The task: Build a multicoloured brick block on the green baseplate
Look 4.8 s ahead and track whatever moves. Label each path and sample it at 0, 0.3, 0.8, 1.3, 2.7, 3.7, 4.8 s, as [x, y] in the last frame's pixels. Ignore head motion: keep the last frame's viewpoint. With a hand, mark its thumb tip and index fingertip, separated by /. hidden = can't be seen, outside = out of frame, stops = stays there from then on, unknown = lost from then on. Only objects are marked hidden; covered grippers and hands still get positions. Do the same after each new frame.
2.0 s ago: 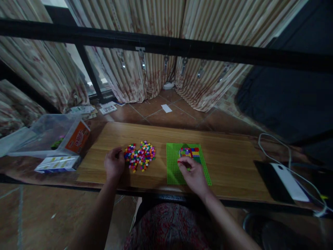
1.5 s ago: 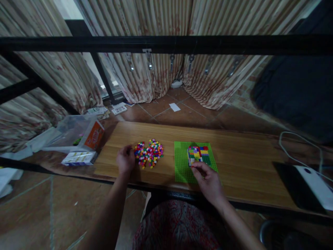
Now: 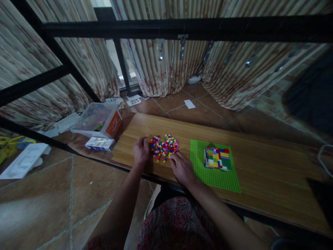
small dark red brick: [170, 159] [178, 156] [227, 148] [223, 146] [223, 147] hidden hidden
small red brick: hidden hidden hidden hidden hidden [167, 157] [219, 156]
right hand: [172, 159]/[169, 162] [181, 159]/[176, 158] [229, 147]/[225, 149] [224, 147]/[220, 148] [224, 145]/[220, 149] [169, 159]/[165, 160] [222, 158]/[218, 157]

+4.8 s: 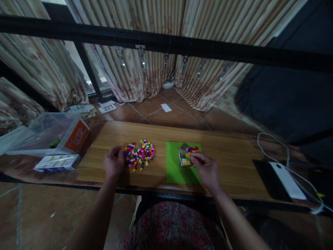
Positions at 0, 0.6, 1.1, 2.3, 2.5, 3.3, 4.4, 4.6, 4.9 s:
small red brick: [190, 156] [194, 149] [194, 149] [194, 147] [194, 147] [194, 147] hidden hidden hidden
right hand: [192, 157]/[189, 156] [196, 149]/[193, 149] [195, 149]/[192, 150] [192, 148]/[194, 146] [192, 148]/[194, 146] [194, 144]/[192, 148] [158, 151]/[154, 151] [154, 151]/[153, 152] [155, 152]/[153, 154]

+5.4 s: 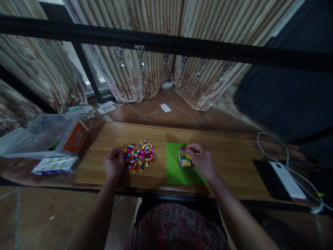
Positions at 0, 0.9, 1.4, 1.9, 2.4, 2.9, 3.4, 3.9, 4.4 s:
right hand: [188, 149]/[186, 150] [193, 148]/[191, 149] [192, 146]/[190, 147] [191, 146]/[189, 148] [202, 140]/[198, 145] [163, 155]/[159, 156] [153, 159]/[150, 160] [154, 159]/[153, 159] [162, 158]/[159, 159]

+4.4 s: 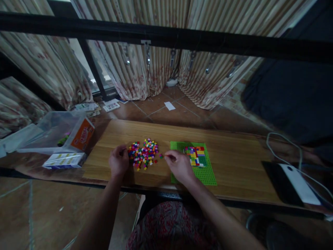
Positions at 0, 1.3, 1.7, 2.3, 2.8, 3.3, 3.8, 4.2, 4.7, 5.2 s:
small orange brick: [163, 156] [197, 148] [197, 147] [197, 147] [199, 149] stops
small toy brick: hidden hidden hidden hidden hidden hidden hidden hidden [162, 156] [181, 153]
right hand: [167, 157]/[163, 157] [198, 148]/[197, 148] [196, 148]/[196, 146] [195, 149]/[196, 146] [210, 143]/[209, 143] [164, 158]/[160, 158] [150, 158]/[149, 161] [151, 157]/[151, 159] [164, 158]/[162, 160] [183, 154]/[178, 153]

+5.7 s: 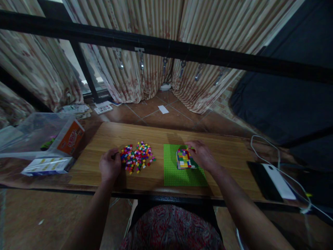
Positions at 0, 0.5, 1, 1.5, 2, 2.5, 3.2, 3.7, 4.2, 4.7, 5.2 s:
small yellow brick: hidden hidden hidden hidden hidden hidden [144, 165] [175, 158] [187, 150] stops
right hand: [190, 149]/[184, 145] [190, 150]/[182, 144] [190, 148]/[181, 146] [193, 141]/[189, 137] [161, 164]/[156, 163] [145, 164]/[141, 167] [143, 165]/[143, 168] [177, 161]/[172, 160] [190, 151]/[187, 152] [188, 151]/[187, 151] [188, 151]/[188, 149]

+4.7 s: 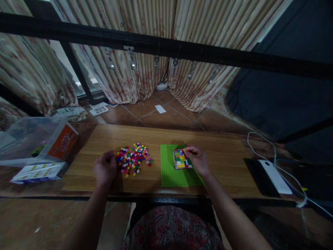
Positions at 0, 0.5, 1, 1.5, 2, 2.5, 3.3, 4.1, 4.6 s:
small building brick: hidden hidden hidden hidden hidden [132, 173] [176, 149] [180, 146] [179, 146]
right hand: [185, 151]/[184, 151] [185, 151]/[185, 149] [184, 151]/[186, 149] [192, 151]/[193, 149] [139, 178]/[135, 180] [134, 175]/[132, 178] [179, 151]/[174, 150] [183, 149]/[177, 146] [183, 149]/[178, 146]

